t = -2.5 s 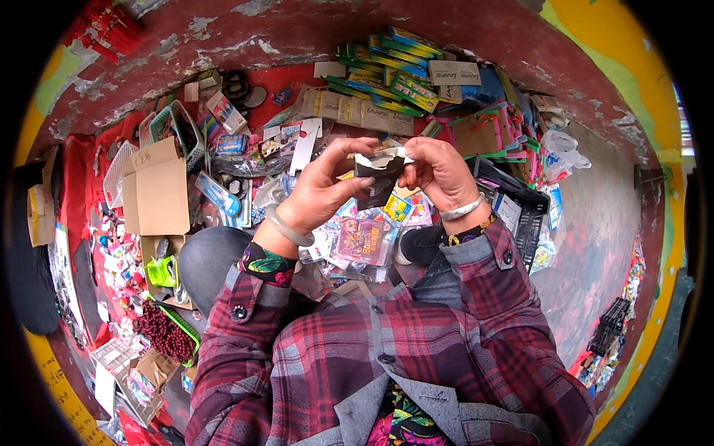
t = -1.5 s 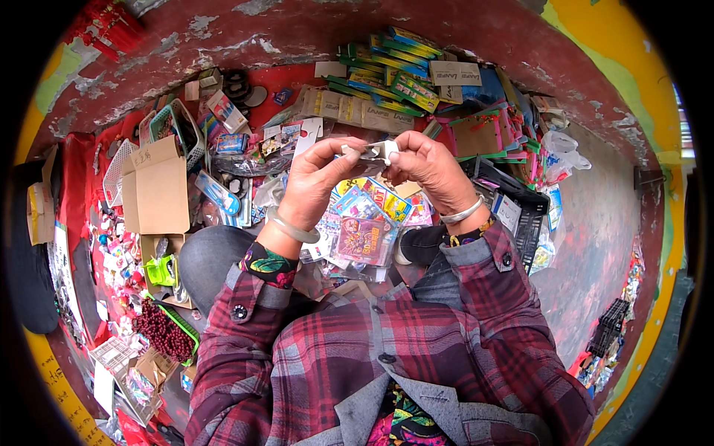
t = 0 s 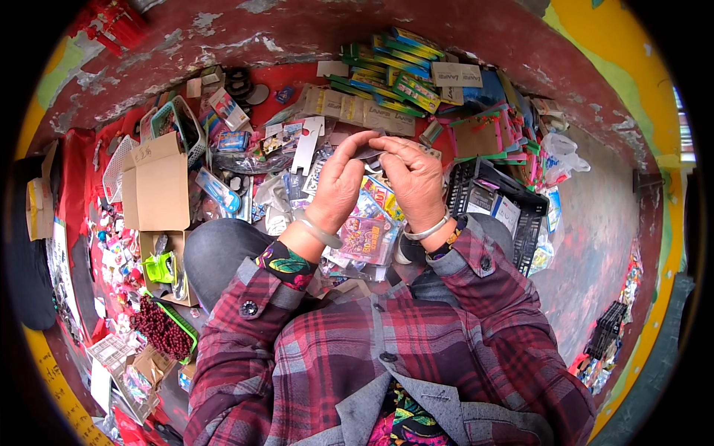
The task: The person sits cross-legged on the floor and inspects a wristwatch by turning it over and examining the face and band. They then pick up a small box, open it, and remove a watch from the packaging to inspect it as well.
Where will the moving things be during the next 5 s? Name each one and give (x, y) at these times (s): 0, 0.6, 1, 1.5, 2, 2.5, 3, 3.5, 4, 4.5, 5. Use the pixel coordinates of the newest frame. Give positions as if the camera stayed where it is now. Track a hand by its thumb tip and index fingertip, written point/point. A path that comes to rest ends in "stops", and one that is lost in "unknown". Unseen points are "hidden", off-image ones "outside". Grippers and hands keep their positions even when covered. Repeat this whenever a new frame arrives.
long black watch box with window: (369, 159) (388, 157) (391, 130) (324, 170) (323, 168) (274, 156) (200, 139) (201, 120) (185, 159) (261, 133) (323, 144)
black wristwatch: hidden (417, 137) (430, 121) (362, 180) (338, 179) (313, 179) (339, 182) (358, 191) (356, 190) (382, 164) (417, 130)
left hand: (360, 160)/(375, 135) (289, 114)/(314, 116) (307, 139)/(335, 138) (278, 207)/(266, 166) (285, 233)/(265, 169) (186, 142)/(185, 113) (144, 159)/(151, 150) (169, 158)/(174, 148) (164, 209)/(166, 192) (197, 198)/(203, 171) (265, 181)/(273, 168)
right hand: (387, 155)/(377, 143) (437, 111)/(433, 112) (454, 112)/(449, 110) (407, 143)/(377, 145) (392, 154)/(358, 153) (359, 180)/(334, 192) (354, 199)/(349, 204) (367, 185)/(360, 187) (368, 182)/(363, 188) (448, 147)/(429, 134) (447, 135)/(434, 130)

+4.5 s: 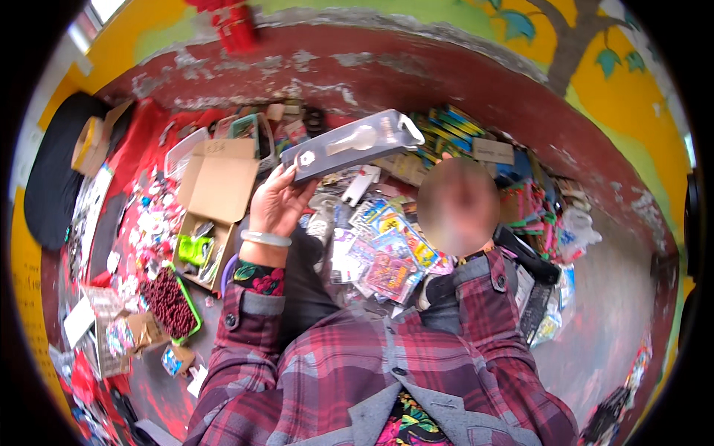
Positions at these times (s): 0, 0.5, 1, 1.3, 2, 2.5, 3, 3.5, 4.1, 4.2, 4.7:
long black watch box with window: (350, 145) (384, 173) (373, 180) (371, 187) (338, 249) (359, 274) (351, 273) (358, 269) (357, 270) (354, 269) (365, 256)
black wristwatch: (423, 195) (451, 170) (436, 186) (432, 198) (425, 198) (397, 211) (398, 220) (414, 201) (396, 207) (393, 206) (409, 190)
left hand: (291, 170)/(300, 157) (336, 187)/(343, 181) (328, 181)/(332, 168) (326, 179)/(328, 166) (360, 210)/(370, 209) (389, 215)/(396, 216) (390, 221)/(390, 232) (388, 211)/(391, 192) (390, 213)/(399, 211) (386, 210)/(395, 208) (367, 205)/(374, 210)
right hand: (470, 181)/(459, 172) (472, 176)/(463, 173) (450, 195)/(451, 179) (444, 200)/(436, 185) (444, 188)/(425, 195) (404, 212)/(404, 204) (420, 196)/(421, 198) (425, 202)/(420, 200) (405, 210)/(403, 208) (404, 213)/(397, 216) (419, 203)/(414, 211)

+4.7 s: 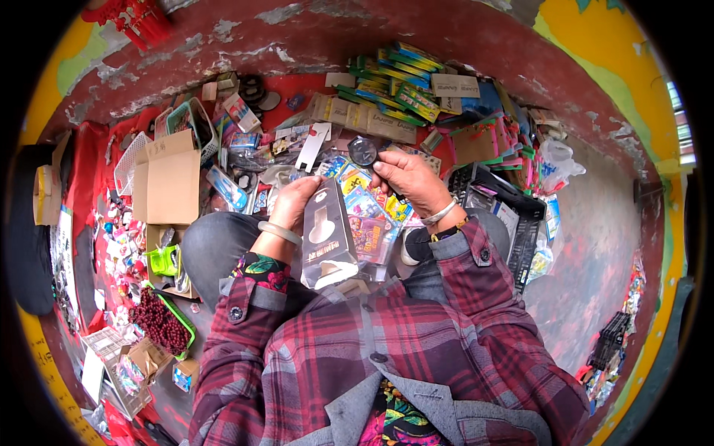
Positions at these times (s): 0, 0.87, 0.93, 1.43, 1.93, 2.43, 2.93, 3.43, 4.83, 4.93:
long black watch box with window: (328, 234) (335, 238) (335, 238) (335, 238) (336, 238) (340, 243) (341, 250) (360, 240) (338, 254) (338, 254)
black wristwatch: (363, 152) (360, 160) (360, 160) (360, 161) (359, 161) (356, 162) (359, 163) (355, 159) (319, 194) (316, 197)
left hand: (318, 177)/(328, 179) (322, 180)/(330, 183) (322, 180)/(331, 183) (322, 179)/(331, 183) (322, 180)/(331, 183) (325, 180)/(334, 178) (331, 185)/(340, 181) (334, 193)/(336, 188) (285, 164)/(321, 157) (285, 170)/(320, 164)
right hand: (378, 165)/(374, 175) (375, 171)/(367, 178) (375, 170)/(367, 179) (374, 172)/(367, 182) (374, 172)/(366, 181) (372, 175)/(364, 166) (381, 171)/(374, 149) (372, 170)/(372, 183) (365, 184)/(356, 166) (346, 209)/(332, 194)

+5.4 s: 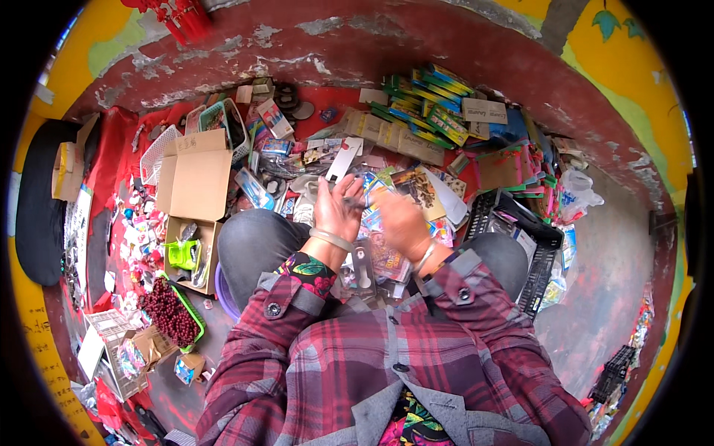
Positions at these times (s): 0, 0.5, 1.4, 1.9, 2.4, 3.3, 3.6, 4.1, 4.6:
black wristwatch: (355, 203) (362, 196) (374, 185) (391, 218) (394, 208) (389, 196) (388, 195) (388, 194) (385, 187)
left hand: (320, 178)/(353, 176) (319, 177)/(355, 174) (338, 167)/(374, 167) (381, 201)/(390, 202) (388, 212)/(391, 192) (389, 209)/(394, 196) (388, 208)/(394, 193) (385, 204)/(393, 193) (371, 188)/(382, 186)
right hand: (385, 212)/(375, 192) (392, 201)/(385, 184) (399, 198)/(387, 191) (421, 191)/(414, 188) (407, 188)/(405, 170) (405, 189)/(399, 194) (405, 187)/(400, 193) (405, 186)/(399, 192) (400, 189)/(397, 189)

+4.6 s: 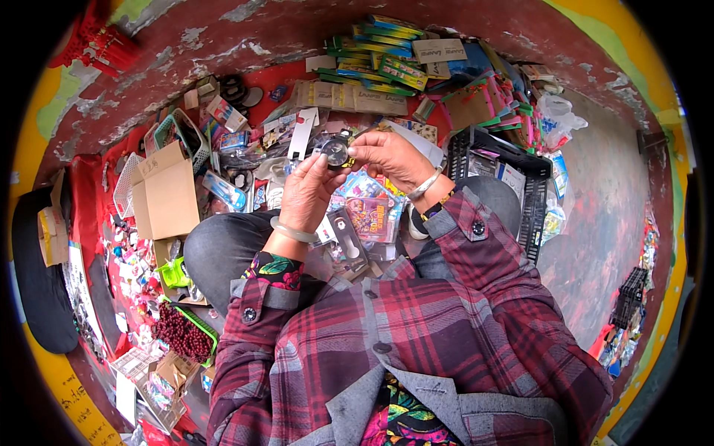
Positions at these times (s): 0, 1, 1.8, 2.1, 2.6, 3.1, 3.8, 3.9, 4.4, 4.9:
black wristwatch: (336, 153) (336, 152) (343, 157) (346, 158) (345, 156) (347, 159) (351, 161) (351, 160) (342, 150) (337, 151)
left hand: (320, 158)/(332, 153) (323, 159)/(337, 153) (343, 172)/(355, 165) (344, 170)/(357, 171) (346, 171)/(356, 163) (340, 169)/(356, 173) (350, 176)/(364, 183) (350, 176)/(364, 183) (331, 163)/(342, 168) (317, 158)/(325, 151)

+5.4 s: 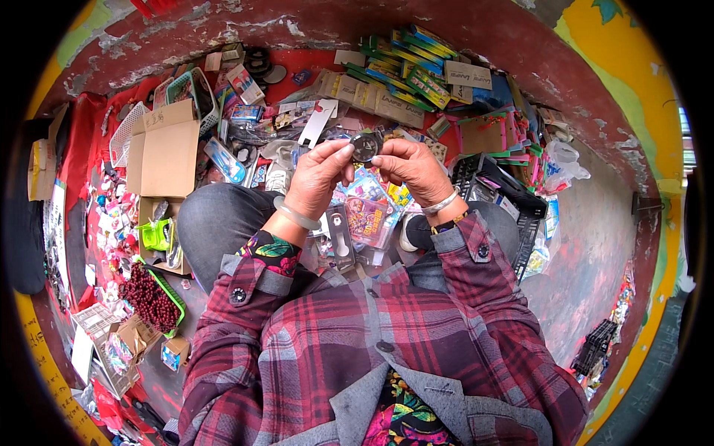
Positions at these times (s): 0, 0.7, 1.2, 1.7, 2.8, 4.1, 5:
left hand: (345, 150)/(353, 143) (345, 152)/(354, 142) (347, 150)/(356, 147) (362, 165)/(371, 167) (361, 164)/(369, 164) unknown
right hand: (377, 159)/(372, 158) (377, 158)/(376, 162) (380, 156)/(377, 159) (389, 146)/(384, 148) stops

